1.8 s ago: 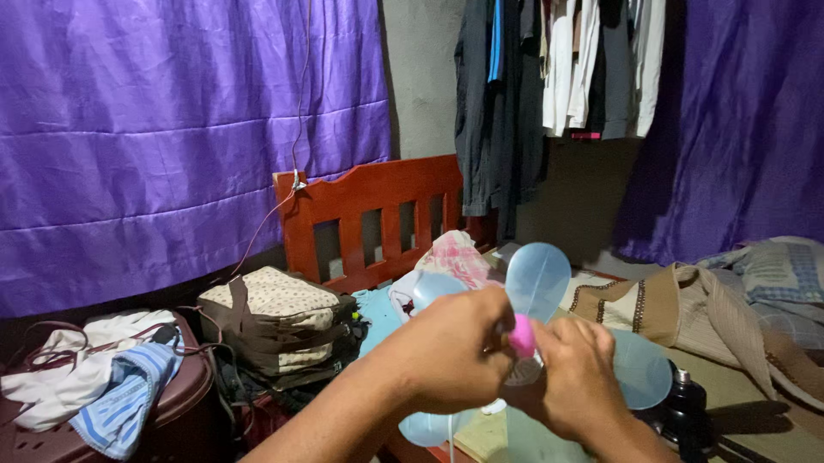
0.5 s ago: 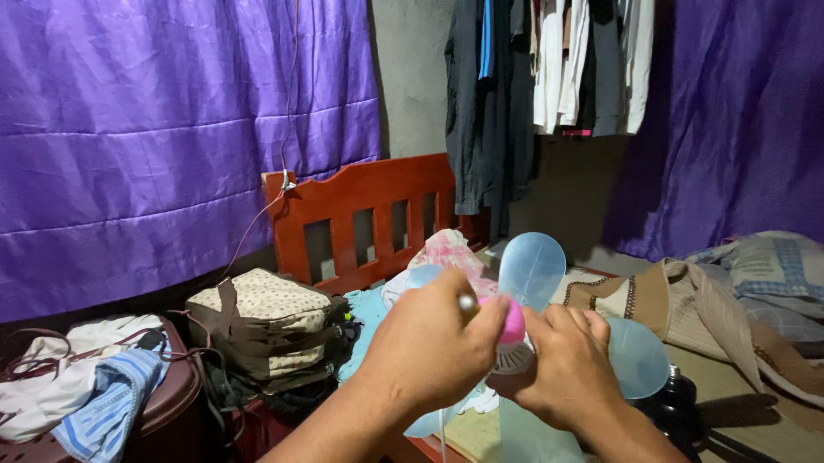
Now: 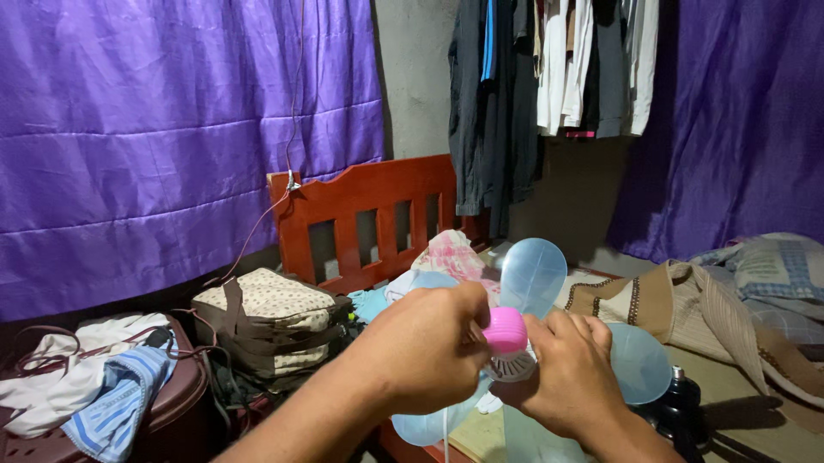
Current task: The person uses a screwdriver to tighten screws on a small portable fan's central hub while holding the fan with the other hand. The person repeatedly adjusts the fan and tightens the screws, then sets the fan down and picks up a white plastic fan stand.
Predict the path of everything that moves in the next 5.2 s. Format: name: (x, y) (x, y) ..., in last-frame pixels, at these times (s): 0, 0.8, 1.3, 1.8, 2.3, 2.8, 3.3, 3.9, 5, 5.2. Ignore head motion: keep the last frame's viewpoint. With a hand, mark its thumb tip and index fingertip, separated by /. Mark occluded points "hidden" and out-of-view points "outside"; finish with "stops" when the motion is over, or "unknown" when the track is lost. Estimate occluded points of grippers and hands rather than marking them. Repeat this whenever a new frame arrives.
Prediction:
small fan with blue blades and pink cap: (512, 358) (512, 356) (508, 359) (509, 365) (508, 364) (508, 362) (511, 359) (509, 362) (520, 374) (519, 368)
left hand: (499, 348)/(477, 331) (488, 338)/(459, 337) (481, 329)/(448, 355) (461, 386)/(471, 341) (468, 365)/(459, 341) (472, 345)/(456, 338) (481, 324)/(453, 347) (483, 323)/(450, 348) (490, 388)/(488, 371) (500, 381)/(484, 366)
right hand: (492, 389)/(505, 313) (497, 382)/(517, 312) (497, 383)/(514, 318) (502, 392)/(519, 325) stops

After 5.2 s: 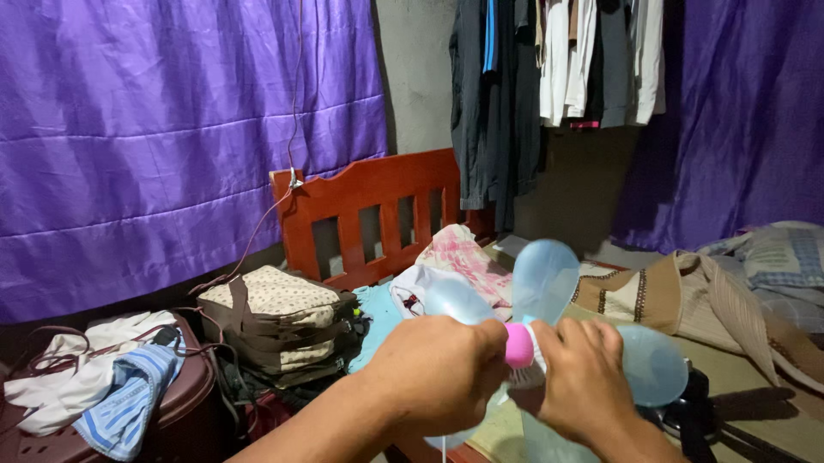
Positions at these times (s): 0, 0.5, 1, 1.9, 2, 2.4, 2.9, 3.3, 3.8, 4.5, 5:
small fan with blue blades and pink cap: (524, 363) (547, 348) (546, 357) (540, 354) (538, 354) (531, 346) (531, 346) (526, 357) (532, 360) (549, 362) (515, 384)
yellow-handled screwdriver: hidden (457, 324) (479, 333) (497, 339) (496, 339) (486, 329) (487, 333) (489, 335) (491, 339) (436, 358) (516, 345)
left hand: (504, 376)/(488, 361) (457, 303)/(451, 312) (472, 326)/(456, 331) (489, 342)/(472, 343) (492, 343)/(474, 347) (499, 335)/(476, 331) (497, 331)/(481, 331) (488, 306)/(463, 330) (477, 349)/(466, 344) (431, 374)/(418, 369) (502, 359)/(481, 358)
right hand: (509, 392)/(525, 322) (542, 382)/(563, 316) (546, 391)/(565, 328) (541, 395)/(556, 321) (537, 395)/(554, 320) (527, 387)/(547, 317) (521, 385)/(545, 316) (527, 383)/(542, 328) (529, 397)/(545, 327) (569, 391)/(558, 324) (525, 389)/(512, 336)

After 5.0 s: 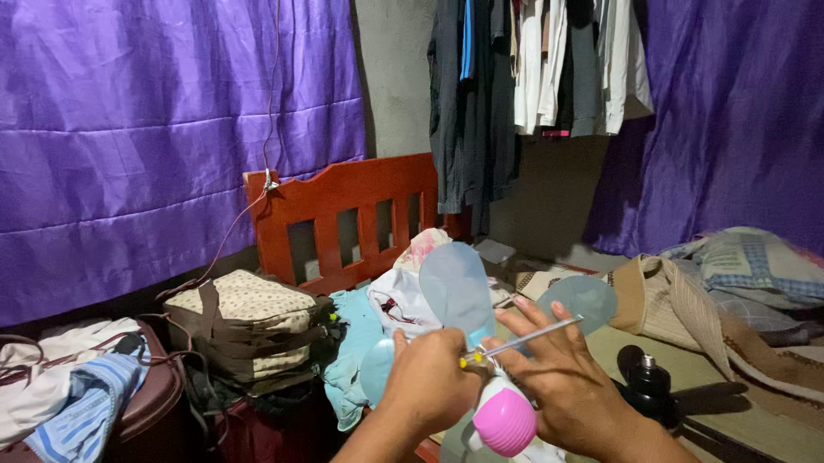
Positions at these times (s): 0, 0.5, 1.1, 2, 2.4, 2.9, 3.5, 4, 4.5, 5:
small fan with blue blades and pink cap: (494, 390) (508, 368) (502, 382) (533, 354) (541, 343) (541, 346) (539, 353) (536, 352) (537, 347) (537, 338)
yellow-handled screwdriver: (496, 350) (462, 322) (437, 341) (461, 351) (493, 352) (496, 360) (496, 359) (507, 363) (516, 346) (507, 342)
left hand: (482, 364)/(461, 364) (484, 346)/(469, 351) (468, 361)/(463, 372) (466, 376)/(443, 376) (483, 371)/(472, 346) (487, 377)/(476, 363) (492, 374)/(481, 366) (496, 374)/(506, 378) (523, 375)/(504, 365) (499, 363)/(501, 363)
right hand: (504, 394)/(491, 342) (518, 394)/(518, 319) (524, 371)/(546, 383) (539, 337)/(586, 345) (546, 326)/(597, 334) (545, 329)/(598, 338) (541, 337)/(595, 345) (537, 338)/(593, 347) (535, 339)/(595, 345) (540, 327)/(599, 333)

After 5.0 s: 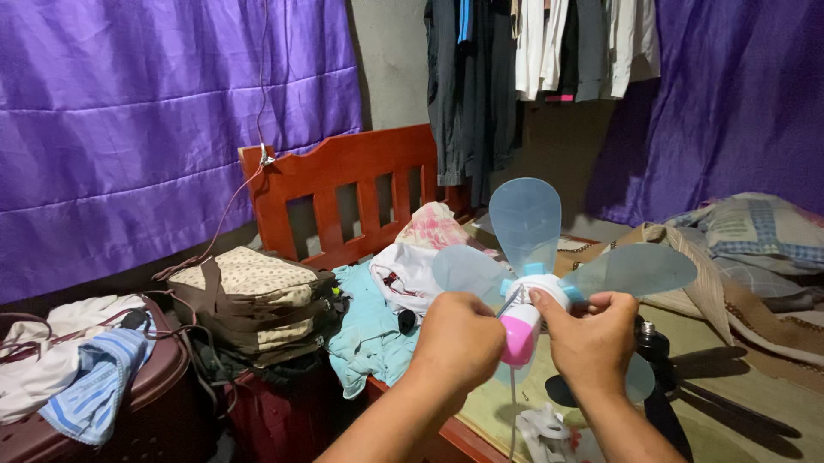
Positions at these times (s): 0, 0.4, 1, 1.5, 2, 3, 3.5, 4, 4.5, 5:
small fan with blue blades and pink cap: (533, 306) (536, 305) (515, 337) (470, 329) (463, 306) (493, 288) (504, 290) stops
yellow-handled screwdriver: (502, 310) (511, 303) (427, 286) (390, 288) (358, 297) (414, 298) (467, 294) (473, 292) (488, 273) (485, 277)
left hand: (495, 330)/(496, 332) (514, 350)/(510, 327) (453, 301)/(424, 316) (424, 307)/(419, 309) (412, 293)/(397, 303) (414, 315)/(402, 307) (456, 314)/(450, 315) (469, 304)/(463, 312) (465, 322)/(469, 304) (451, 326)/(459, 301)
right hand: (536, 296)/(596, 300) (537, 297)/(597, 302) (516, 321)/(550, 306) (506, 301)/(535, 283) (504, 320)/(529, 309) (510, 310)/(553, 262) (520, 312)/(571, 264) stops

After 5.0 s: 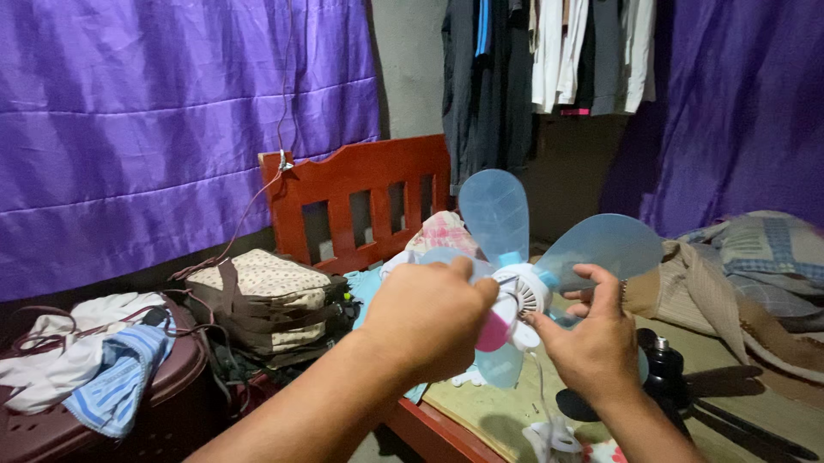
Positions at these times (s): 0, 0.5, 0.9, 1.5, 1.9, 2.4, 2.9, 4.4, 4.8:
small fan with blue blades and pink cap: (516, 296) (525, 299) (526, 285) (510, 291) (508, 301) (510, 298) (504, 321) (497, 385) (501, 385)
yellow-handled screwdriver: (497, 283) (465, 295) (446, 303) (423, 304) (420, 312) (422, 317) (441, 362) (459, 404) (464, 407)
left hand: (462, 329)/(470, 305) (457, 310)/(445, 302) (467, 322)/(450, 331) (457, 332)/(435, 337) (455, 342)/(432, 344) (461, 340)/(441, 349) (477, 374)/(469, 376) (466, 419)/(463, 404) (471, 422)/(471, 419)
right hand: (527, 318)/(581, 268) (542, 317)/(600, 276) (546, 305)/(579, 287) (565, 304)/(550, 296) (556, 325)/(556, 297) (566, 309)/(543, 302) (509, 334)/(524, 309) (499, 452)/(507, 413) (505, 451)/(517, 430)

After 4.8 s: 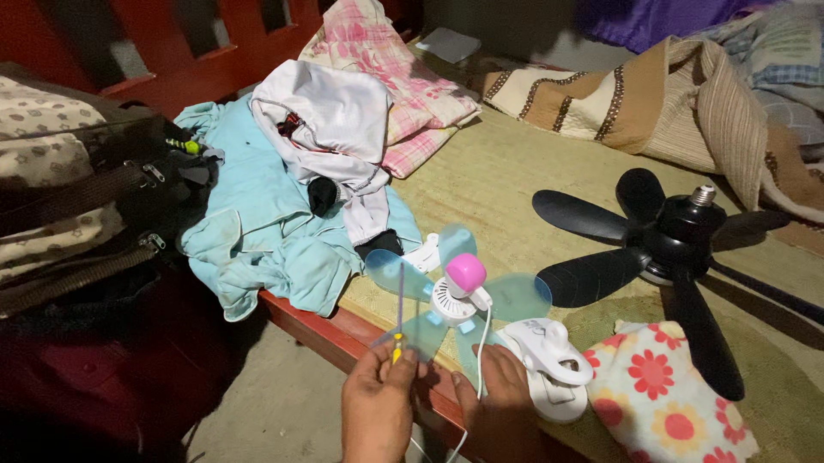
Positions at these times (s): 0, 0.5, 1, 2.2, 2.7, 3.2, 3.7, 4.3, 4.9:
small fan with blue blades and pink cap: (457, 295) (457, 295) (457, 295) (454, 296) (421, 253) (363, 279) (361, 281) stops
yellow-handled screwdriver: (399, 329) (402, 325) (410, 338) (368, 317) (355, 304) (375, 306) (380, 306) (401, 307) (426, 305)
small white plastic fan stand piece: (424, 255) (424, 255) (424, 255) (424, 255) (424, 255) (424, 255) (424, 255) (445, 240) (447, 241)
left hand: (410, 353)/(410, 342) (414, 356)/(415, 338) (411, 366)/(415, 377) (374, 343)/(385, 356) (364, 337)/(373, 347) (374, 345)/(376, 338) (380, 347)/(379, 332) (392, 350)/(392, 337) (419, 349)/(415, 331)
right hand: (460, 378)/(478, 349) (468, 376)/(482, 350) (468, 374)/(483, 349) (453, 293)/(474, 268) (430, 259)/(443, 235) (367, 283)/(372, 256) (383, 291)/(390, 255) (446, 246)/(448, 232) (462, 275)/(435, 245)

